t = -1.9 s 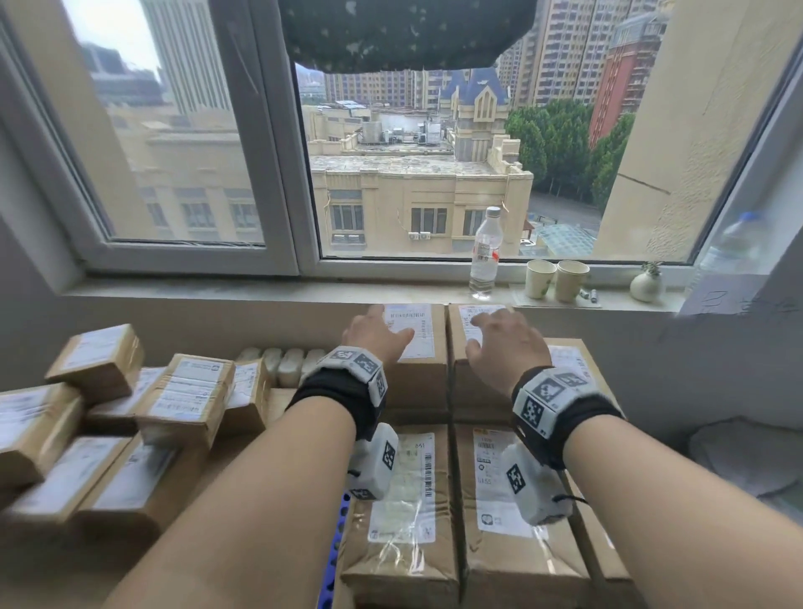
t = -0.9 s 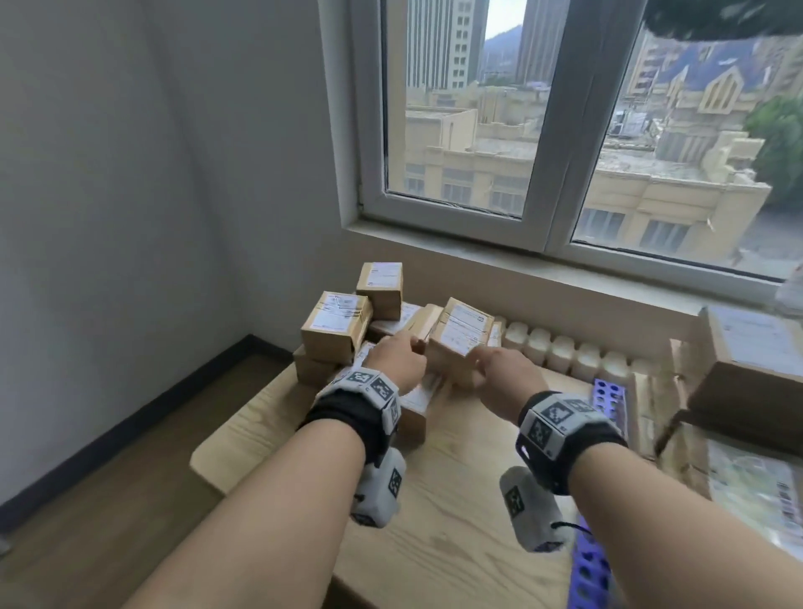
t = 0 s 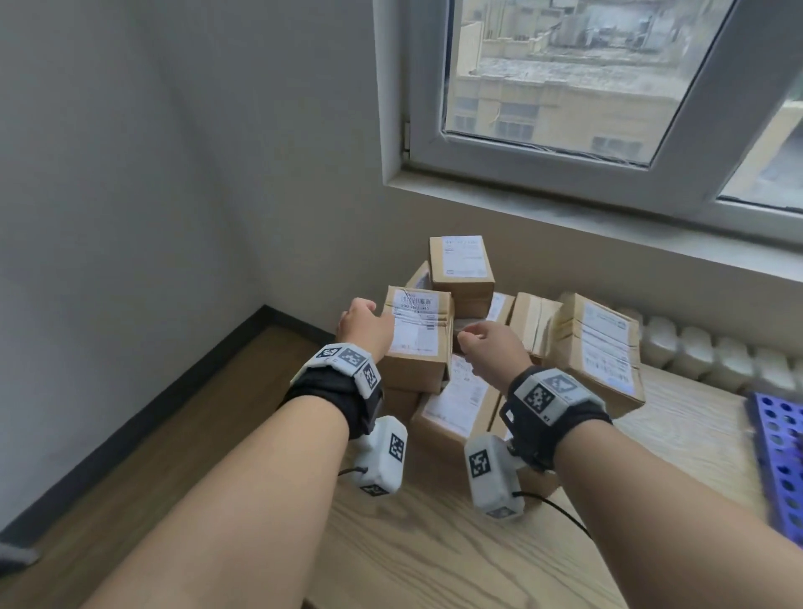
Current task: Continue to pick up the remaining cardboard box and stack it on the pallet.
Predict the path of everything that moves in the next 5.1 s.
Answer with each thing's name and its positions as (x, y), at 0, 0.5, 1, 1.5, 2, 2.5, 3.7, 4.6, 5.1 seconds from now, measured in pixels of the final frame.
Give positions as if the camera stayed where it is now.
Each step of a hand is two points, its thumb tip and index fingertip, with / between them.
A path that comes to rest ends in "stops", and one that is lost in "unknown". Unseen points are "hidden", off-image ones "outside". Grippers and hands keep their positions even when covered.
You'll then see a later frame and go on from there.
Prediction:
cardboard box with wrinkled barcode label: (417, 334) (416, 335) (424, 337) (524, 378) (787, 514) outside outside outside outside
left hand: (389, 313)/(373, 305) (397, 297)/(402, 328) (412, 295)/(414, 312) (519, 327)/(518, 336) outside/(775, 448) outside outside outside outside
right hand: (464, 333)/(462, 344) (434, 319)/(435, 339) (435, 322)/(442, 342) (546, 357)/(559, 381) outside unknown

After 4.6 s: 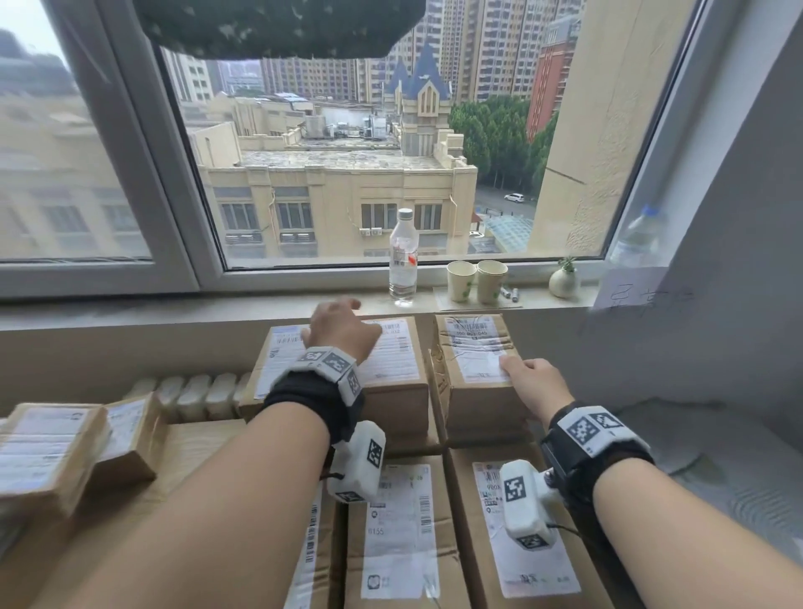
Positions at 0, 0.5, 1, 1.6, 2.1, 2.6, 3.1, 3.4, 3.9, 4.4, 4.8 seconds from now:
cardboard box with wrinkled barcode label: (478, 367) (471, 366) (460, 369) stops
left hand: (370, 328)/(355, 303) (325, 356)/(281, 347) (315, 340)/(272, 334) (251, 394)/(214, 368) outside outside outside outside outside outside outside
right hand: (503, 357)/(511, 370) (492, 357)/(502, 366) (482, 337)/(506, 331) (324, 373)/(329, 349) (42, 501)/(65, 492) outside outside outside outside outside outside

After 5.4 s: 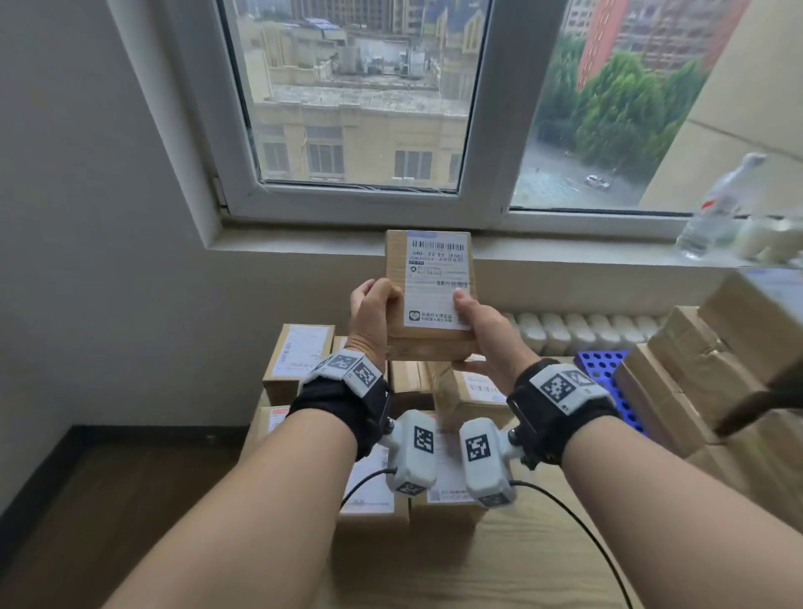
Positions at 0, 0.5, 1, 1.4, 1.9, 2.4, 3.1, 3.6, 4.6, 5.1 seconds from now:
cardboard box with smooth white label: (430, 293) (612, 350) outside outside outside outside outside outside stops
heavily taped cardboard box with creased label: (474, 393) (474, 393) (474, 393) (474, 393) (474, 393) (474, 393) (474, 393) (474, 393) (474, 393) (474, 375)
left hand: (401, 283)/(395, 285) (611, 312)/(564, 317) outside outside outside outside outside outside (470, 448)/(472, 443) (453, 379)/(457, 387)
right hand: (453, 291)/(448, 309) (683, 358)/(644, 373) outside outside outside outside outside outside (546, 438)/(523, 416) (521, 379)/(520, 366)

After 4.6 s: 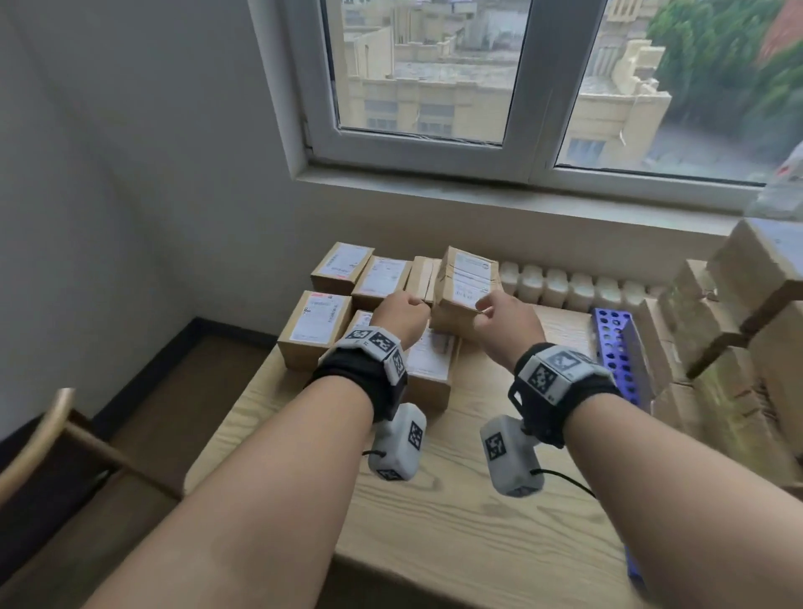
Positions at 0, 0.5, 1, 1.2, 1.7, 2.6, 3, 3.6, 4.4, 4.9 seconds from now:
heavily taped cardboard box with creased label: (465, 289) (467, 290) (469, 299) (469, 299) (473, 317) (630, 369) outside outside outside outside
left hand: (420, 308)/(428, 310) (436, 276)/(434, 279) (458, 264)/(443, 286) (462, 267)/(439, 282) (464, 283)/(439, 293) (610, 322)/(615, 340) outside outside outside outside
right hand: (483, 315)/(476, 303) (496, 289)/(504, 285) (486, 290)/(482, 291) (486, 292)/(482, 294) (500, 299)/(496, 314) (732, 341)/(694, 364) outside outside outside outside

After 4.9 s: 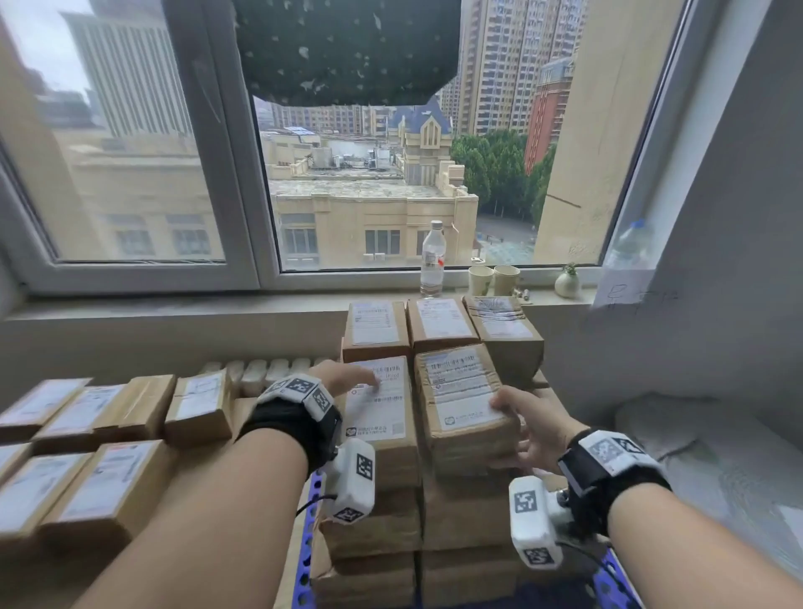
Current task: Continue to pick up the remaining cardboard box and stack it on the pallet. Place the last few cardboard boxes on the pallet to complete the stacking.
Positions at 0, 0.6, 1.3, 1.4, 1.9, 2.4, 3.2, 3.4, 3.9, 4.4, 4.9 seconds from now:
heavily taped cardboard box with creased label: (464, 403) (466, 405) (464, 408) (465, 409) (460, 407) (456, 407) (452, 416) stops
left hand: (380, 378)/(348, 377) (390, 380)/(354, 391) (388, 385)/(376, 402) (390, 387)/(377, 403) (359, 368)/(367, 395) (359, 360)/(363, 391) (369, 385)/(362, 421) (368, 385)/(359, 423) (341, 372)/(320, 397) (181, 446)/(190, 422) outside
right hand: (488, 407)/(489, 411) (472, 381)/(503, 383) (483, 403)/(487, 352) (487, 400)/(488, 353) (476, 383)/(478, 409) (468, 364)/(485, 377) (423, 393)/(437, 351) (433, 393)/(439, 353) (403, 366)/(406, 349) (266, 412)/(252, 398) (86, 509)/(90, 487)

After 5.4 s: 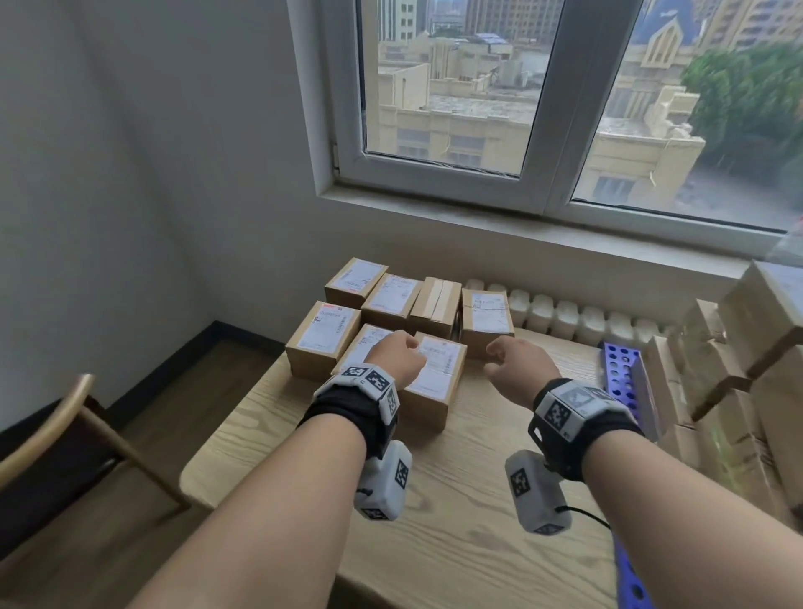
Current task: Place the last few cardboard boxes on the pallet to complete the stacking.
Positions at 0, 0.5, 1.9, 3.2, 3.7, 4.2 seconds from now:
cardboard box with red-marked label: (322, 337) (322, 337) (323, 337) (754, 520) outside outside
left hand: (420, 355)/(415, 340) (379, 318)/(375, 308) (316, 309)/(314, 327) (762, 432)/(731, 441) outside outside
right hand: (487, 362)/(486, 346) (433, 324)/(434, 316) (336, 320)/(345, 322) outside/(793, 526) outside outside

